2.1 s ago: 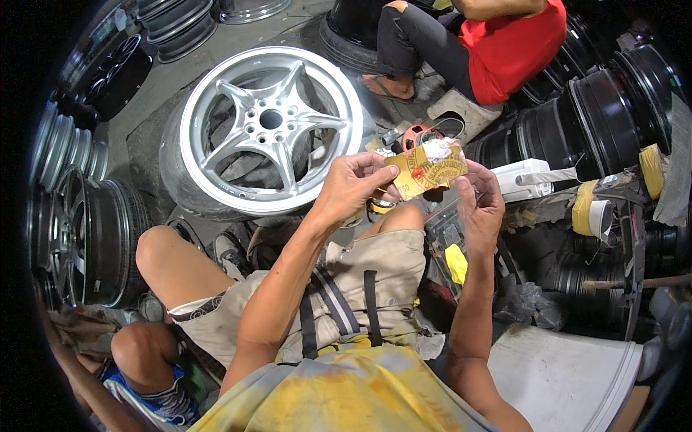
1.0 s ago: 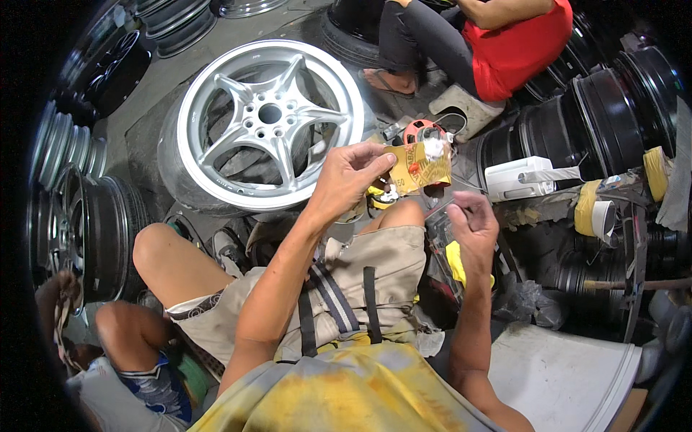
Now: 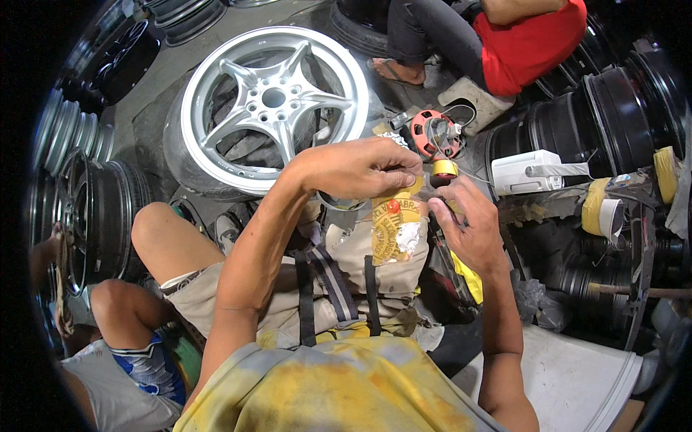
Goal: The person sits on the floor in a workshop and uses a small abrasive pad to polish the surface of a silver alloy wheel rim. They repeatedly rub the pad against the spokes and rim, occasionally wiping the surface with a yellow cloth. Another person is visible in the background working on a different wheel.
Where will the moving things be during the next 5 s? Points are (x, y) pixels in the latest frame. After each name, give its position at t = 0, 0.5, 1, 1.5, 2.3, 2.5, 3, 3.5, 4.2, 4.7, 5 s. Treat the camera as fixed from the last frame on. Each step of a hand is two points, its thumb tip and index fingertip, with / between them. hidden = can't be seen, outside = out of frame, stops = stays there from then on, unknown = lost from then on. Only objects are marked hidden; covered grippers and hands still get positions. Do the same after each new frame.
yellow sandpaper piece with white and red putty: (397, 225) (393, 224) (386, 218) (390, 219) (388, 228) (390, 228) (388, 231) (415, 173) (403, 120) stops
small metal putty blade: (429, 197) (439, 205) (441, 210) (432, 217) (425, 210) (425, 204) (424, 203) (473, 204) (441, 263) (460, 176) (416, 219)
left hand: (412, 184)/(405, 188) (412, 189)/(408, 193) (407, 183)/(400, 186) (405, 185)/(406, 185) (406, 196)/(414, 193) (406, 194)/(408, 196) (406, 198)/(412, 202) (413, 148)/(413, 143) (375, 121)/(375, 118) (374, 120)/(375, 116) (380, 118)/(380, 118)
right hand: (434, 202)/(438, 192) (440, 207)/(447, 200) (445, 215)/(451, 210) (438, 218)/(441, 214) (431, 214)/(436, 210) (433, 211)/(438, 206) (432, 214)/(436, 209) (480, 203)/(477, 201) (452, 263)/(447, 267) (468, 183)/(466, 178) (421, 215)/(417, 219)

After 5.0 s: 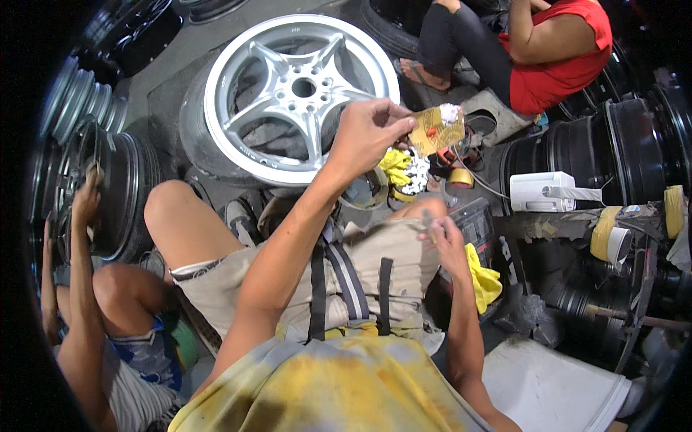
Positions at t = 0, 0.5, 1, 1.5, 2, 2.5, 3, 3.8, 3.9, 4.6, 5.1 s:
yellow sandpaper piece with white and red putty: (436, 129) (452, 141) (454, 156) (452, 150) (452, 154) (450, 146) (458, 131) (455, 137) (451, 134) (443, 122) (443, 119)
small metal putty blade: (430, 224) (461, 207) (461, 202) (496, 172) (490, 177) (486, 173) (480, 197) (494, 186) (494, 186) (453, 177) (453, 178)
left hand: (411, 122)/(410, 121) (419, 132)/(417, 128) (427, 144)/(433, 136) (417, 139)/(425, 132) (416, 142)/(425, 136) (419, 138)/(424, 129) (422, 131)/(421, 125) (434, 151)/(432, 150) (432, 152)/(428, 152) (430, 148)/(424, 148) (429, 146)/(423, 146)
right hand: (435, 220)/(431, 224) (478, 191)/(473, 184) (471, 165)/(480, 155) (495, 180)/(505, 164) (486, 175)/(494, 163) (487, 178)/(491, 172) (461, 190)/(464, 190) (474, 177)/(473, 178) (475, 174)/(475, 171) (457, 190)/(460, 175) (457, 192)/(461, 174)

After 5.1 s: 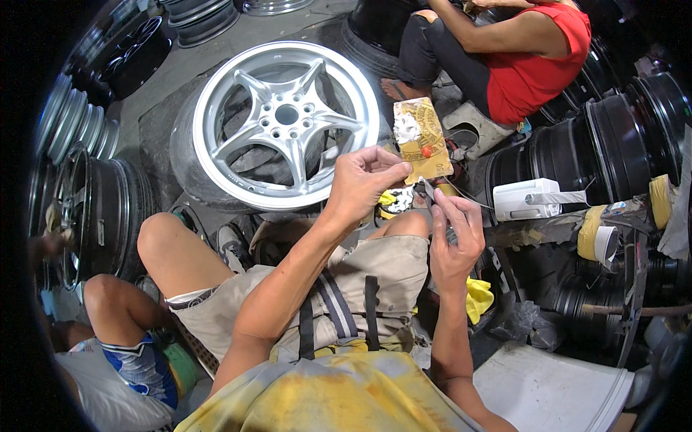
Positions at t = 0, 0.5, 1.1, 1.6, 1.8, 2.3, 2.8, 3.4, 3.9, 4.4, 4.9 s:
yellow sandpaper piece with white and red putty: (421, 140) (423, 142) (426, 142) (424, 142) (423, 140) (433, 155) (437, 157) (440, 154) (425, 146) stops
small metal putty blade: (434, 197) (434, 194) (435, 199) (433, 197) (438, 200) (451, 185) (437, 186) (437, 183) (441, 199) stops
left hand: (409, 167)/(403, 168) (411, 168)/(405, 169) (412, 168)/(407, 168) (410, 168)/(405, 168) (410, 167)/(404, 168) (416, 180)/(412, 181) (417, 184)/(415, 184) (419, 185)/(415, 181) (411, 172)/(406, 174) stops
right hand: (438, 210)/(441, 192) (437, 206)/(437, 189) (434, 208)/(437, 192) (437, 210)/(435, 199) (446, 211)/(441, 203) (454, 198)/(456, 179) (439, 196)/(440, 180) (440, 193)/(439, 181) (441, 206)/(442, 190) (436, 213)/(439, 193) (440, 209)/(439, 193)

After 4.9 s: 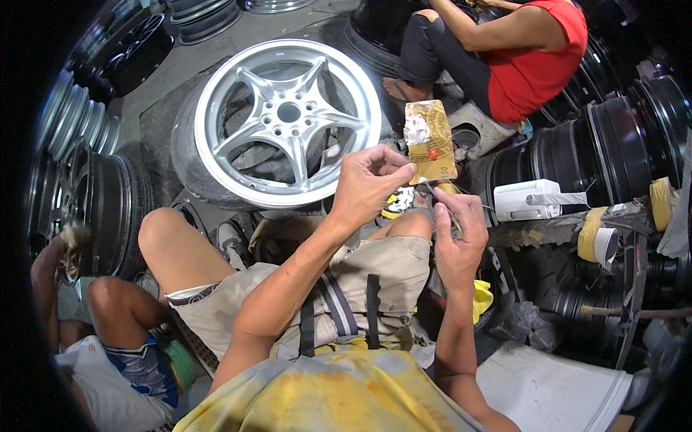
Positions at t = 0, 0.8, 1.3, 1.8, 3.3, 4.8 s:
small metal putty blade: (438, 199) (441, 199) (437, 213) (451, 202) (449, 203) (442, 195)
right hand: (442, 208)/(441, 192) (443, 208)/(442, 194) (434, 216)/(437, 198) (456, 211)/(453, 203) (453, 213)/(452, 199) (450, 211)/(447, 196)

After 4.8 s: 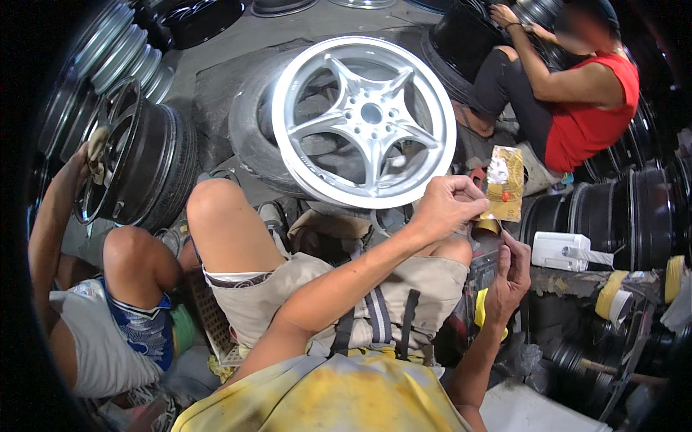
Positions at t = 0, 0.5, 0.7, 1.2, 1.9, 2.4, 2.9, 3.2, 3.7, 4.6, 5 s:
yellow sandpaper piece with white and red putty: (504, 184) (502, 169) (500, 164) (502, 165) (509, 184) (507, 190) (528, 81) (429, 46) (353, 94) (458, 212) (411, 158)
small metal putty blade: (502, 232) (508, 222) (515, 218) (514, 218) (521, 222) (539, 235) (536, 260) (495, 262) (466, 247) (465, 238) (463, 237)
left hand: (487, 203)/(483, 203) (487, 189)/(484, 192) (486, 185)/(483, 189) (487, 187)/(484, 190) (492, 204)/(488, 206) (490, 207)/(485, 209) (501, 96)/(494, 97) (401, 60)/(394, 63) (312, 114)/(316, 109) (431, 248)/(435, 238) (372, 160)/(384, 146)
right hand: (505, 248)/(505, 233) (510, 236)/(509, 221) (515, 234)/(514, 218) (515, 233)/(513, 216) (521, 236)/(519, 221) (542, 246)/(536, 234) (542, 265)/(540, 255) (504, 251)/(504, 245) (463, 243)/(469, 244) (458, 236)/(467, 234) (456, 236)/(465, 231)

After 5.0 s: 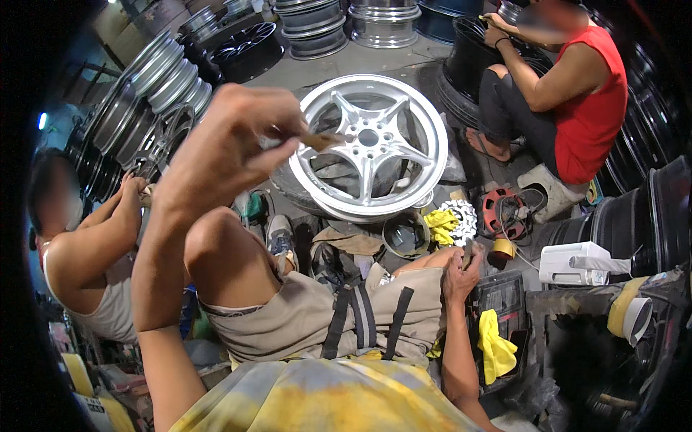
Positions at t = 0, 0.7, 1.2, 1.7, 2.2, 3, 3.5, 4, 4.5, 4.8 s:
yellow sandpaper piece with white and red putty: (322, 140) (292, 81) (262, 110) (261, 109) (245, 98) (392, 101) (405, 156) (419, 163) stops
small metal putty blade: (467, 254) (472, 254) (470, 257) (468, 259) (466, 256) (450, 261) (451, 217) (430, 197) (426, 196) (436, 202)
left hand: (295, 143)/(299, 133) (273, 105)/(274, 104) (256, 129)/(256, 131) (252, 130)/(253, 130) (233, 117)/(234, 118) (378, 122)/(375, 127) (385, 173)/(383, 176) (401, 182)/(398, 183) stops
right hand: (459, 253)/(470, 248) (462, 255)/(473, 251) (462, 256)/(473, 252) (462, 255)/(470, 253) (458, 252)/(468, 250) (453, 265)/(454, 261) (441, 216)/(446, 199) (434, 213)/(439, 192) (430, 212)/(436, 193) (436, 216)/(439, 203)

